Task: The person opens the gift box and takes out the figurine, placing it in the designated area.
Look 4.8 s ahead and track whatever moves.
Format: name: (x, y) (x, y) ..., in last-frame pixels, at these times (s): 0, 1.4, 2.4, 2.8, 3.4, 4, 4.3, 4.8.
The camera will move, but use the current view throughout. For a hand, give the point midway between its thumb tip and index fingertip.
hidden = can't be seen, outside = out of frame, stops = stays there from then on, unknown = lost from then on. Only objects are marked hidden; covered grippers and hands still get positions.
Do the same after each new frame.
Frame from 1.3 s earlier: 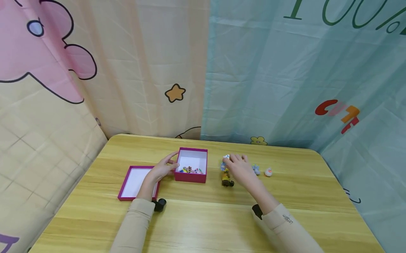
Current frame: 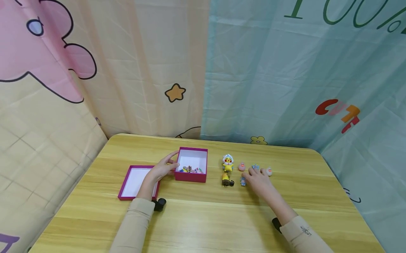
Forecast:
right hand: (244, 180) (228, 168) (187, 168) (186, 170) (187, 167) (188, 163) (186, 164) (185, 169)

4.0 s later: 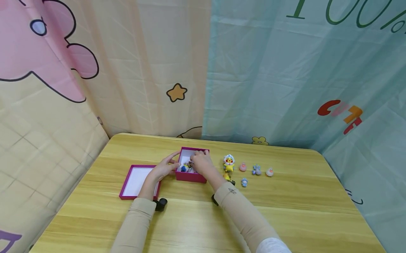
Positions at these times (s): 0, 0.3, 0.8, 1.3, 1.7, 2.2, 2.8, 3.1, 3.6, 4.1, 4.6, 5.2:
yellow and blue figurine: (186, 167) (186, 168) (187, 168) (187, 168) (188, 166) (188, 166) (188, 165) (189, 163) (199, 161) (214, 164) (238, 171) (255, 184)
right hand: (189, 163) (187, 164) (186, 169) (187, 169) (185, 167) (186, 167) (185, 164) (186, 162) (195, 160) (212, 163) (234, 170) (253, 183)

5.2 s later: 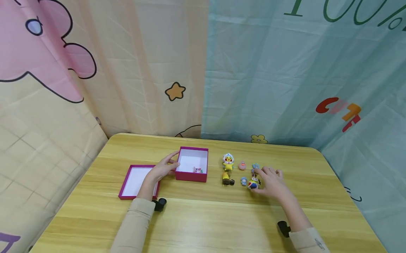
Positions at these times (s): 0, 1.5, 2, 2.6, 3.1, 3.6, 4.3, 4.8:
right hand: (252, 181) (256, 185) (250, 178) (225, 166) (206, 163) (196, 164) (193, 169) (194, 168)

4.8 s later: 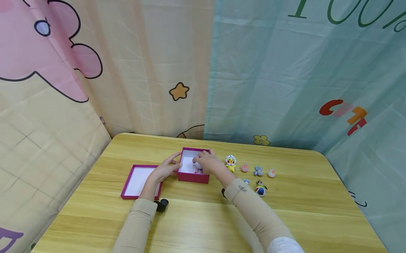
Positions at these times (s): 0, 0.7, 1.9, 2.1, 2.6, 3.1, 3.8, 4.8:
pink and green figurine: (199, 171) (198, 169) (197, 166) (198, 163) (209, 161) (227, 167) (261, 175) (276, 192)
right hand: (196, 169) (197, 168) (193, 164) (194, 163) (206, 162) (224, 167) (260, 176) (275, 193)

